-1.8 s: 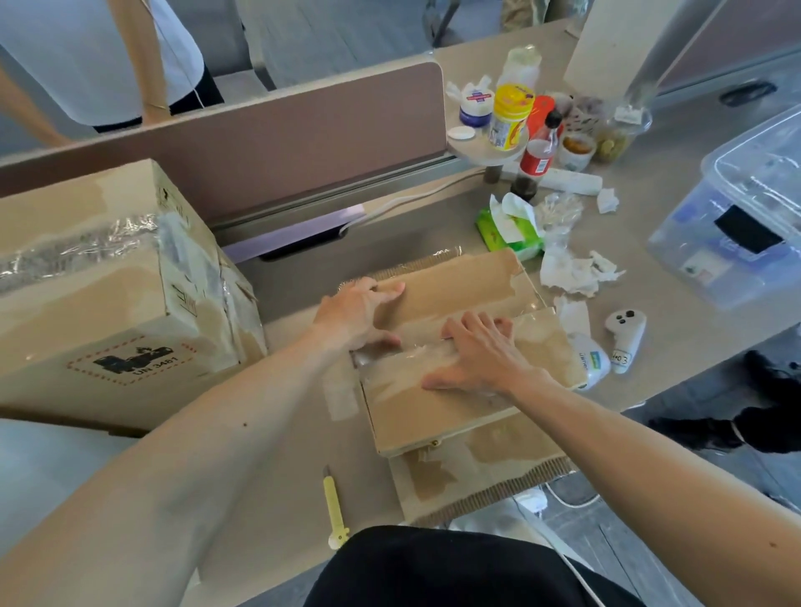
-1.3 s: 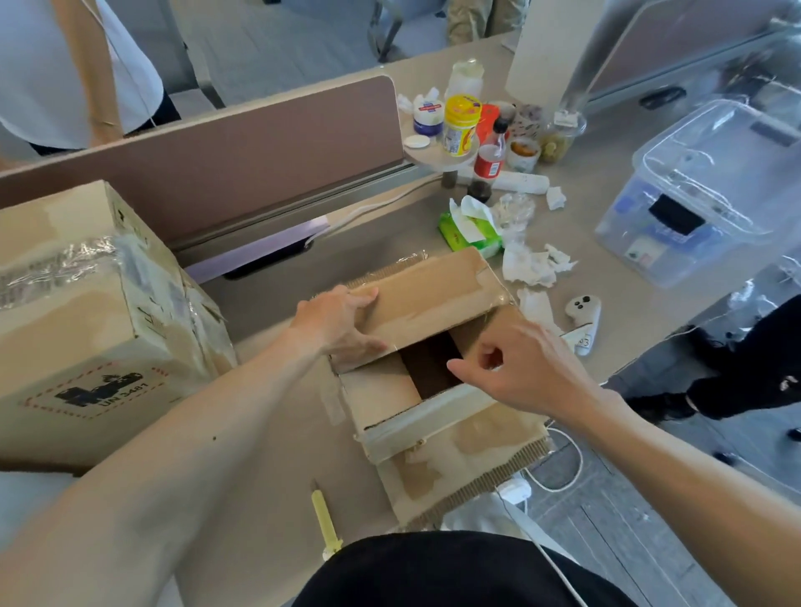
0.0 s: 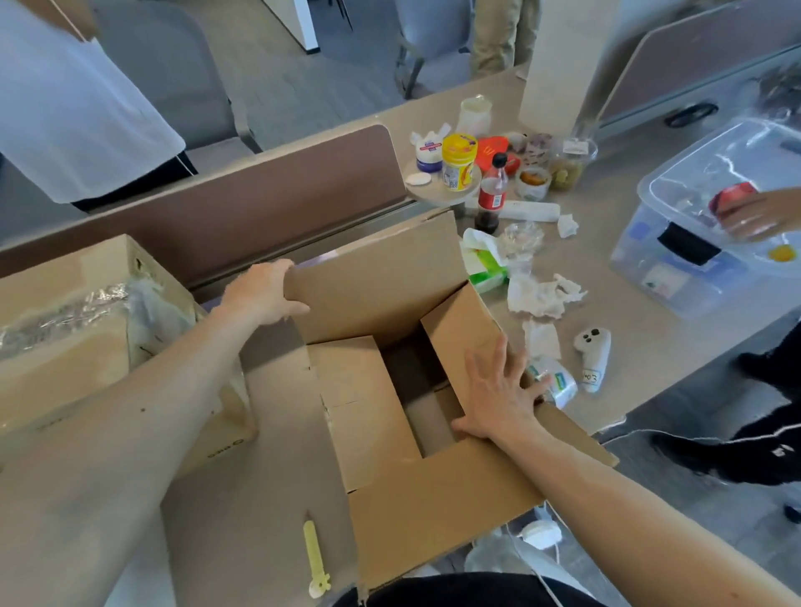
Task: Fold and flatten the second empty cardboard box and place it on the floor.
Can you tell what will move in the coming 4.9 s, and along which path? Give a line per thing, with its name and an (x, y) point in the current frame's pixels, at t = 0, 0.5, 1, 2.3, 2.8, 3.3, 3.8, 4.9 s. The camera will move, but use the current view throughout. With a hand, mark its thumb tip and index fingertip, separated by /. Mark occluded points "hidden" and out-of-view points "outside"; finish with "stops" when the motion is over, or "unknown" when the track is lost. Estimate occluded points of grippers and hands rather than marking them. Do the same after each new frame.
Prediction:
empty brown cardboard box: (425, 398) (427, 398) (438, 378) (428, 390) (392, 344) (362, 352) (398, 379) (403, 395)
left hand: (310, 306)/(291, 268) (366, 350)/(351, 304) (409, 389)/(371, 316) (318, 301)/(313, 334) (255, 253)/(247, 290) (305, 259)/(297, 301) (372, 267)/(382, 286) (330, 384)/(306, 390)
right hand: (453, 422)/(468, 349) (448, 412)/(461, 338) (553, 342)/(555, 346) (533, 390)/(532, 387) (532, 301)/(526, 310) (462, 267)/(461, 278) (436, 246)/(436, 177) (444, 419)/(433, 380)

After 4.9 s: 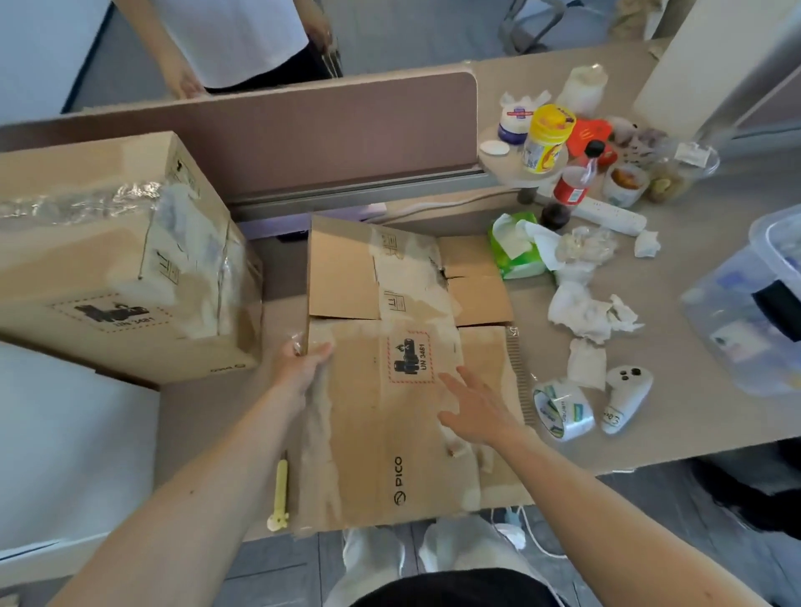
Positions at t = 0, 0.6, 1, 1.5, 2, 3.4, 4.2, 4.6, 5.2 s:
empty brown cardboard box: (407, 375) (416, 372) (416, 369) (414, 357) (410, 355) (413, 365) stops
left hand: (337, 342)/(313, 339) (317, 372)/(302, 376) (336, 313)/(320, 299) (382, 274)/(369, 254) (380, 275)/(365, 254) (367, 336)/(355, 315) (385, 443)/(364, 408) (385, 431)/(369, 399) (331, 339)/(298, 345)
right hand: (440, 412)/(442, 369) (458, 376)/(449, 347) (449, 330)/(449, 305) (424, 272)/(438, 253) (422, 271)/(436, 249) (447, 335)/(456, 311) (465, 444)/(474, 408) (466, 431)/(470, 403) (474, 330)/(503, 329)

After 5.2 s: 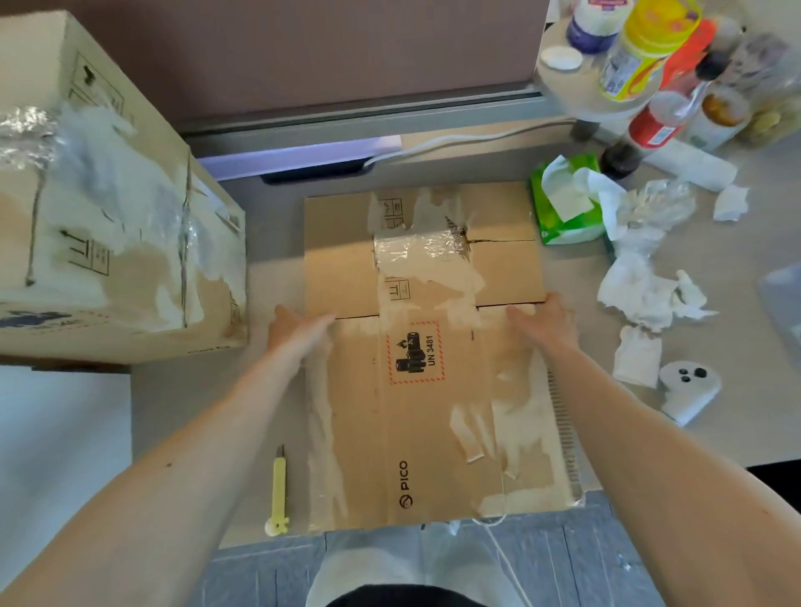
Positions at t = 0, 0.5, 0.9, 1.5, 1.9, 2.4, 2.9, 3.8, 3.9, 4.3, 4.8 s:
empty brown cardboard box: (432, 350) (434, 351) (441, 342) (526, 486) hidden hidden hidden outside outside outside outside
left hand: (333, 313)/(294, 316) (328, 296)/(310, 303) (295, 279)/(283, 281) unknown
right hand: (509, 310)/(541, 307) (528, 288)/(532, 303) (570, 262)/(569, 277) unknown

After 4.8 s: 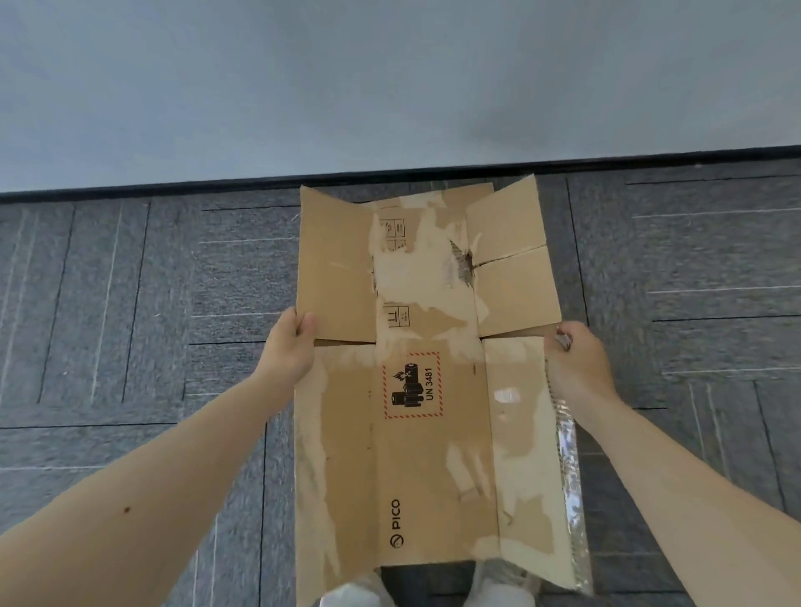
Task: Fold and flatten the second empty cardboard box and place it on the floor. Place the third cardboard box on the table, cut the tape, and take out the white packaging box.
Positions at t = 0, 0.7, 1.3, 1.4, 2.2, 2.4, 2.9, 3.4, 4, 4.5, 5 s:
empty brown cardboard box: (432, 382) (416, 303) (441, 301) (441, 301) hidden hidden hidden hidden hidden hidden hidden
left hand: (307, 314)/(313, 330) (328, 268)/(328, 263) (347, 243)/(348, 235) (390, 188)/(395, 191) unknown
right hand: (551, 333)/(550, 325) (498, 275)/(487, 267) (576, 272)/(557, 265) (663, 245)/(624, 248) unknown

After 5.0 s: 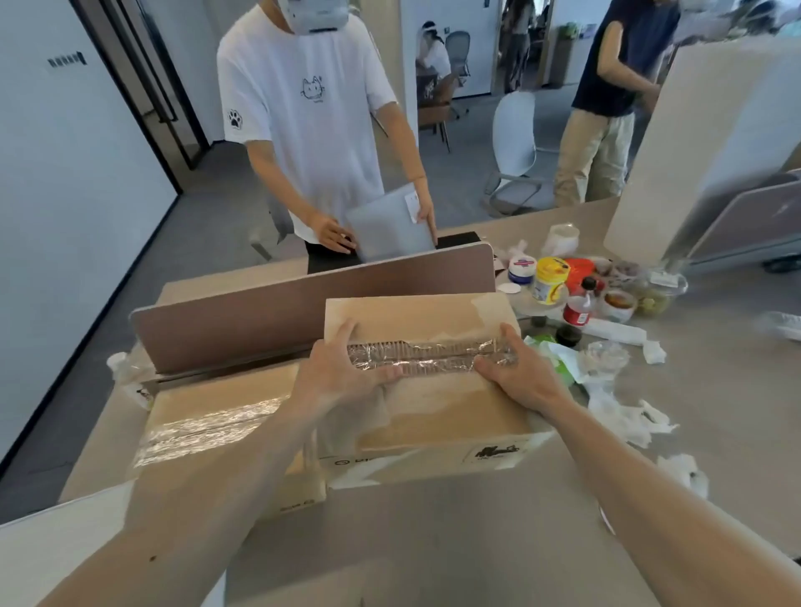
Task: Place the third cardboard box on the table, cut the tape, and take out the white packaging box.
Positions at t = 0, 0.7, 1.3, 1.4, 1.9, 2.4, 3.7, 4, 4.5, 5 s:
taped brown cardboard box: (428, 382) (460, 460) (461, 465) (464, 471) (470, 469) stops
yellow utility knife: outside outside outside outside outside outside (420, 453) (407, 466) (395, 473) (399, 469)
left hand: (406, 365)/(356, 319) (436, 448)/(389, 410) (435, 454)/(390, 412) (438, 463)/(394, 417) (348, 573)/(333, 578) outside (422, 491)/(392, 443) (417, 494)/(384, 436) (410, 506)/(388, 444) (422, 494)/(388, 433)
right hand: (475, 358)/(505, 322) (491, 429)/(510, 389) (496, 437)/(517, 400) (503, 445)/(524, 408) (430, 479)/(423, 425) (425, 505)/(413, 444) (420, 457)/(428, 464) (409, 468)/(409, 471) (402, 471)/(413, 478) (411, 466)/(425, 472)

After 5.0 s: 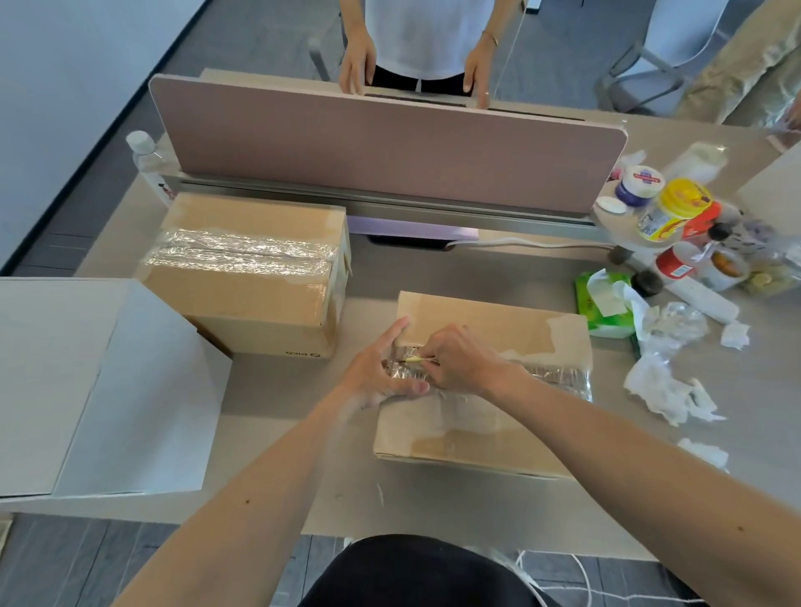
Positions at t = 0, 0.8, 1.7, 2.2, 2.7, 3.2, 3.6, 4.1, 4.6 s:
taped brown cardboard box: (488, 382) (491, 385) (488, 386) (493, 388) (501, 388) (514, 398) (522, 399) (520, 395) (514, 394)
yellow utility knife: (416, 360) (452, 367) (527, 378) (587, 389) (622, 397) (622, 395) (629, 396) (627, 423) (646, 441)
left hand: (433, 394)/(415, 320) (437, 395)/(411, 324) (433, 390)/(422, 316) (517, 401)/(515, 341) (545, 392)/(518, 356) (535, 394)/(559, 329) (547, 385)/(570, 326) (540, 381)/(567, 322) (540, 384)/(562, 324)
right hand: (430, 362)/(443, 373) (459, 362)/(466, 375) (532, 369)/(528, 373) (590, 380)/(588, 385) (636, 391)/(636, 407) (627, 408)/(618, 426) (620, 405)/(639, 430) (627, 438)/(633, 464) (646, 452)/(648, 471)

